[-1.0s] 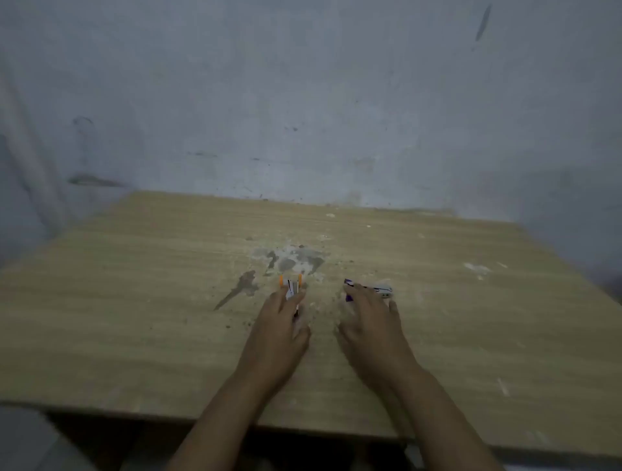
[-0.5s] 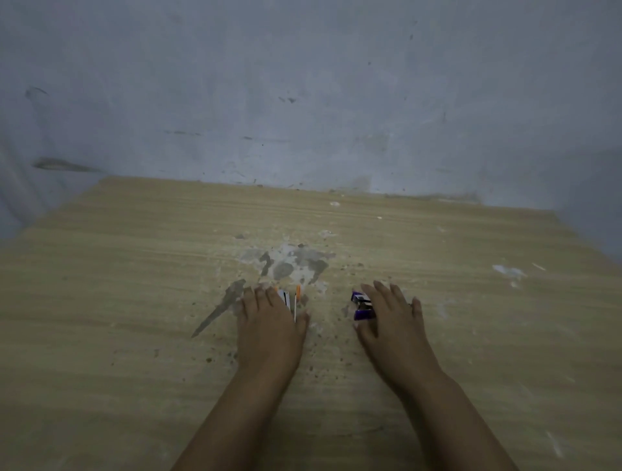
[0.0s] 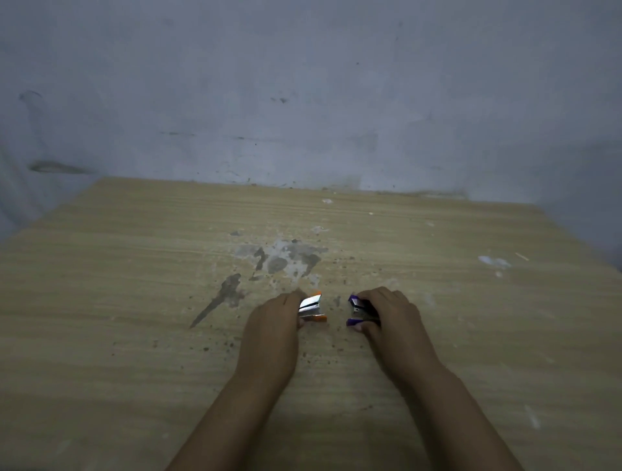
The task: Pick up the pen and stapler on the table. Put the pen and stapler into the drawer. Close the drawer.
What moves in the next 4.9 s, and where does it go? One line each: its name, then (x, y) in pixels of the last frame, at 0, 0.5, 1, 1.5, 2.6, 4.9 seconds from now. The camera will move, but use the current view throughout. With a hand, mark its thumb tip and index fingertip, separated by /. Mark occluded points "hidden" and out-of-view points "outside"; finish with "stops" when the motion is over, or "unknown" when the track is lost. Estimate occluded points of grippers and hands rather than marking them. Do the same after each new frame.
orange stapler: (307, 309) (419, 385) outside outside hidden hidden
purple stapler: (365, 310) (508, 398) outside outside outside hidden
left hand: (302, 320)/(313, 295) (408, 399)/(421, 363) outside outside outside outside
right hand: (355, 322)/(353, 296) (516, 426)/(495, 375) outside outside outside (611, 469)/(598, 447)

